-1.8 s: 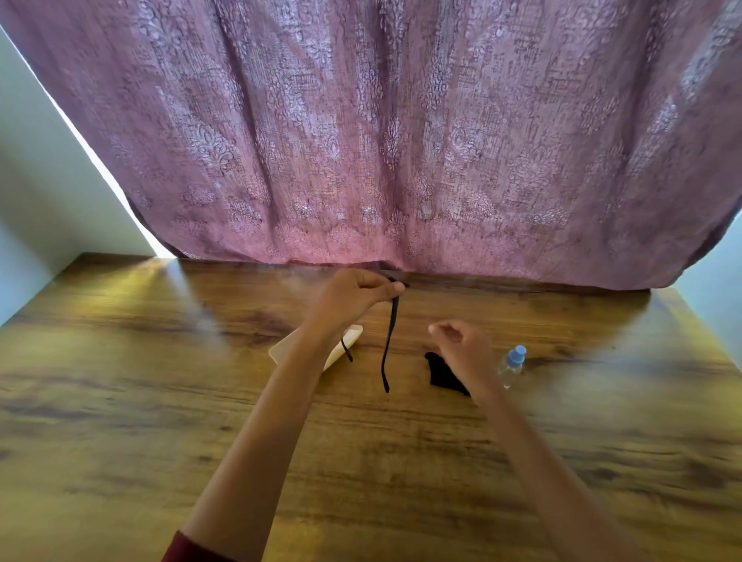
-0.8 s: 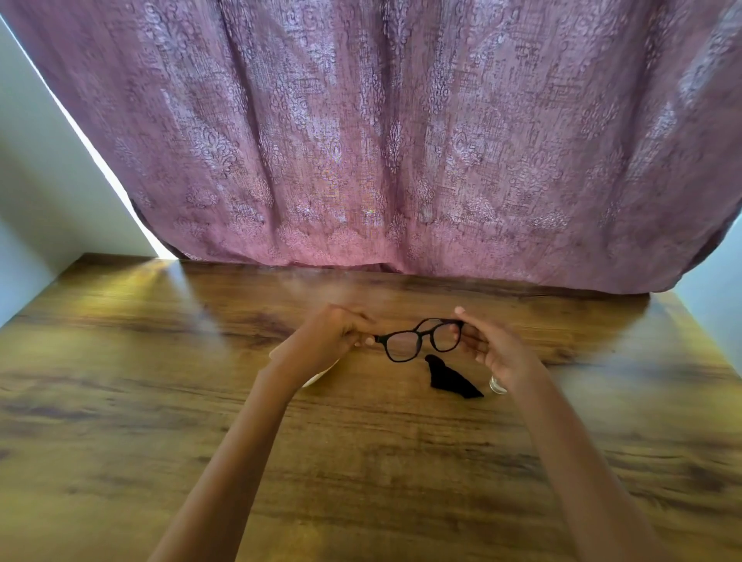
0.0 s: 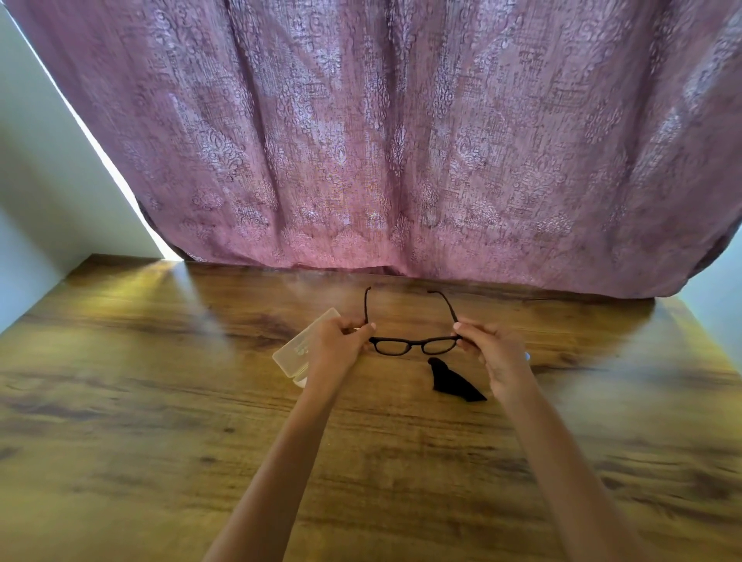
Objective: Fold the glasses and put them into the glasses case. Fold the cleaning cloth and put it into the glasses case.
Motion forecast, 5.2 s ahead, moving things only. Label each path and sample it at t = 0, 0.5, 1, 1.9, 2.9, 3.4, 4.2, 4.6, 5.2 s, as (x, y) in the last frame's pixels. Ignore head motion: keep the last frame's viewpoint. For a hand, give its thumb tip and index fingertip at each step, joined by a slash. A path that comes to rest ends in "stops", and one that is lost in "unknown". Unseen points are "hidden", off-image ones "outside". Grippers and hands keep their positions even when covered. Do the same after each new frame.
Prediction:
black-framed glasses: (415, 343) (412, 347) (402, 346) (384, 332) (361, 362) (358, 367) (355, 372) (371, 363) (371, 363)
translucent plastic glasses case: (298, 350) (298, 350) (298, 350) (298, 350) (354, 360) (355, 360) (348, 361) (353, 356) (359, 352)
black cleaning cloth: (453, 382) (453, 382) (453, 382) (453, 382) (453, 382) (453, 382) (453, 382) (429, 369) (436, 363)
left hand: (375, 323)/(372, 321) (368, 325)/(366, 321) (366, 334)/(369, 330) (299, 335)/(272, 331) (332, 339)/(331, 329) (337, 342)/(335, 333) (336, 344)/(334, 333) (339, 341)/(339, 328) (338, 341)/(337, 326)
right hand: (455, 327)/(456, 321) (445, 333)/(436, 333) (446, 334)/(439, 326) (431, 322)/(427, 316) (415, 350)/(412, 349) (403, 368)/(408, 354) (395, 385)/(406, 356) (423, 373)/(438, 355) (449, 356)/(452, 355)

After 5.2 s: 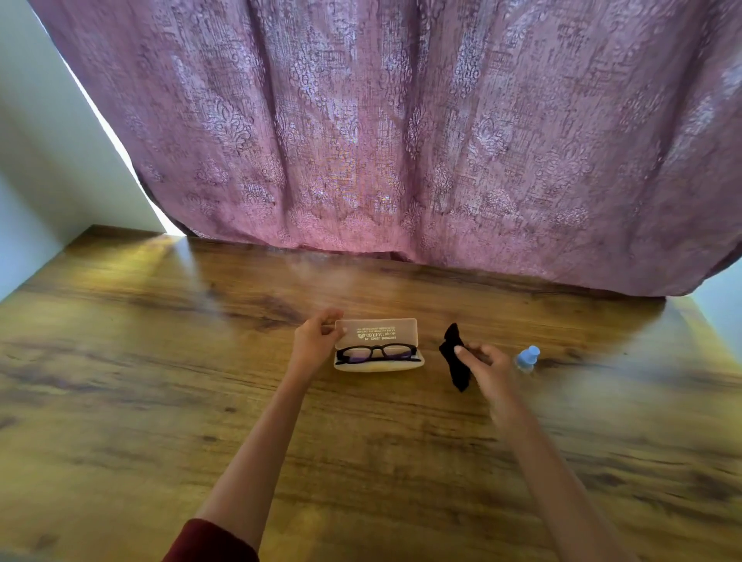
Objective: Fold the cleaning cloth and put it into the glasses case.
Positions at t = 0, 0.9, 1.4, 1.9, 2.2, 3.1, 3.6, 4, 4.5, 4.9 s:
black cleaning cloth: (456, 357) (446, 333) (446, 327) (441, 327) (432, 332) (421, 327) (424, 325) (426, 323) (425, 334) (420, 335)
left hand: (343, 325)/(342, 311) (433, 312)/(428, 313) (419, 298)/(419, 298) (431, 321)/(432, 320) (414, 308)/(419, 316) (397, 312)/(408, 311) (409, 318)/(416, 310) (418, 318)/(416, 316) (407, 323)/(417, 316) (411, 329)/(413, 320)
right hand: (456, 346)/(458, 345) (438, 314)/(438, 313) (446, 317)/(442, 300) (443, 304)/(445, 302) (440, 317)/(432, 314) (445, 331)/(435, 326) (448, 313)/(436, 299) (430, 320)/(431, 312) (433, 329)/(426, 317) (435, 325)/(418, 313)

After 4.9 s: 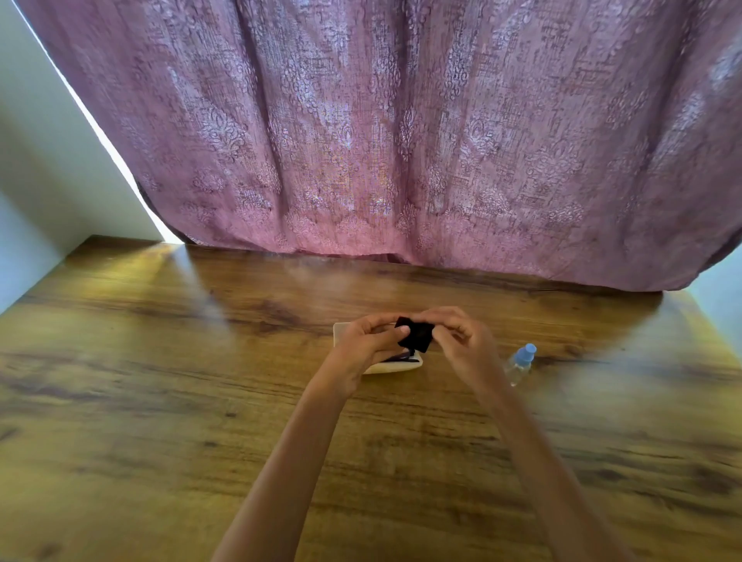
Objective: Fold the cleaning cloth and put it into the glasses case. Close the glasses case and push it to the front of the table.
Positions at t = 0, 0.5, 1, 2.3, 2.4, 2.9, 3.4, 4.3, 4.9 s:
translucent plastic glasses case: (384, 359) (376, 346) (382, 350) (396, 352) (397, 353) (395, 357) (396, 365) stops
black cleaning cloth: (415, 335) (409, 334) (405, 345) (396, 366) (396, 366) (396, 366) hidden hidden hidden
left hand: (407, 330)/(409, 321) (358, 323)/(356, 313) (345, 332)/(342, 327) (363, 342)/(355, 321) (369, 364)/(356, 322) (366, 384)/(356, 332) (365, 384)/(359, 344) (371, 367)/(366, 349) (373, 366)/(365, 344)
right hand: (431, 325)/(414, 314) (416, 331)/(414, 325) (412, 342)/(421, 334) (432, 325)/(426, 323) (432, 326)/(426, 324) (430, 333)/(428, 327) (431, 374)/(426, 361) (421, 375)/(434, 357) (422, 377)/(435, 358)

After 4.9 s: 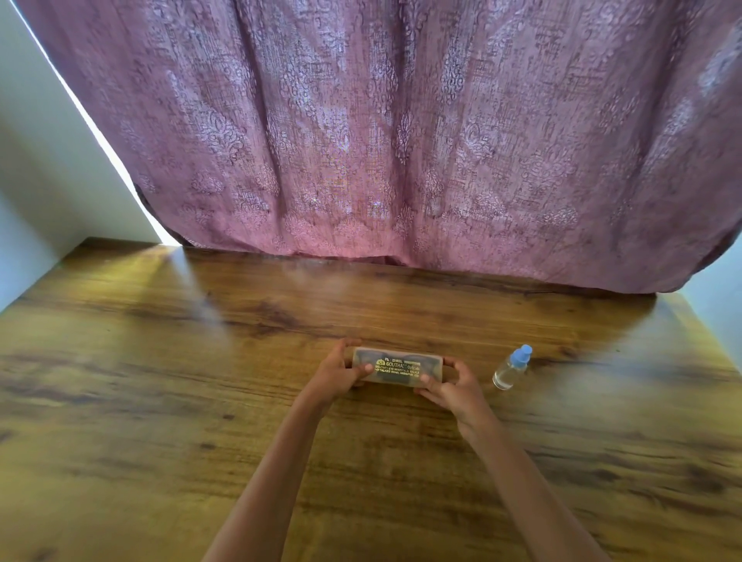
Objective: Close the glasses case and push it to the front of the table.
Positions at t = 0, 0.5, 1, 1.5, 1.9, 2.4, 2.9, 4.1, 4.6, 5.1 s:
translucent plastic glasses case: (397, 367) (398, 367) (411, 343) (413, 336) (409, 328) (409, 320) (411, 314) (412, 309) (412, 289) (418, 249)
left hand: (371, 367)/(362, 346) (371, 365)/(361, 349) (386, 339)/(377, 330) (387, 332)/(383, 327) (387, 325)/(379, 322) (386, 319)/(381, 314) (390, 313)/(385, 309) (395, 304)/(380, 292) (389, 307)/(388, 276) (395, 261)/(400, 227)
right hand: (420, 379)/(432, 359) (420, 377)/(435, 358) (422, 341)/(434, 334) (423, 334)/(435, 329) (417, 323)/(435, 321) (421, 323)/(429, 320) (423, 313)/(435, 316) (420, 308)/(439, 302) (425, 290)/(445, 275) (440, 262)/(440, 227)

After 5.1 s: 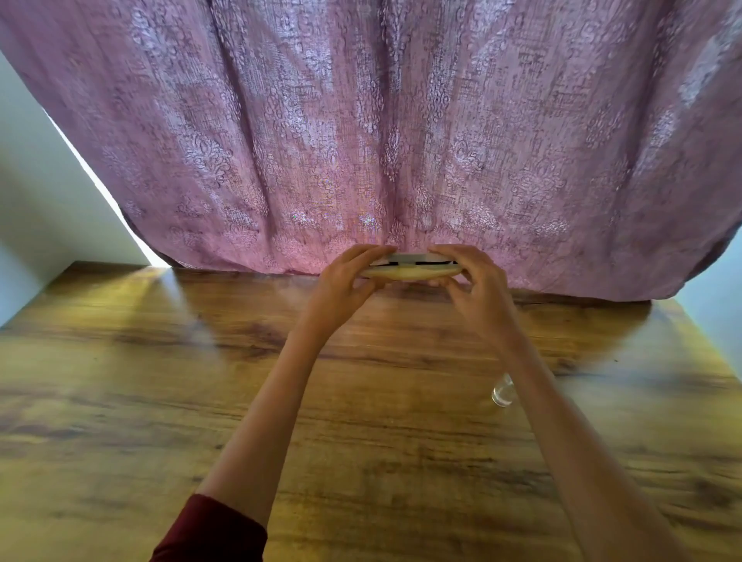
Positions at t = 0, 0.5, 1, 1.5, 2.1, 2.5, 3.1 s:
translucent plastic glasses case: (410, 268) (419, 252) (415, 293) (404, 334) (400, 344) stops
left hand: (387, 280)/(391, 246) (374, 262)/(390, 232) (385, 307)/(369, 267) (376, 350)/(373, 317) (375, 360)/(372, 326) (375, 366)/(373, 322) (374, 365)/(372, 320)
right hand: (433, 280)/(432, 245) (428, 264)/(436, 232) (427, 306)/(438, 276) (416, 351)/(426, 319) (414, 359)/(423, 328) (442, 346)/(457, 328) (495, 397)/(509, 368)

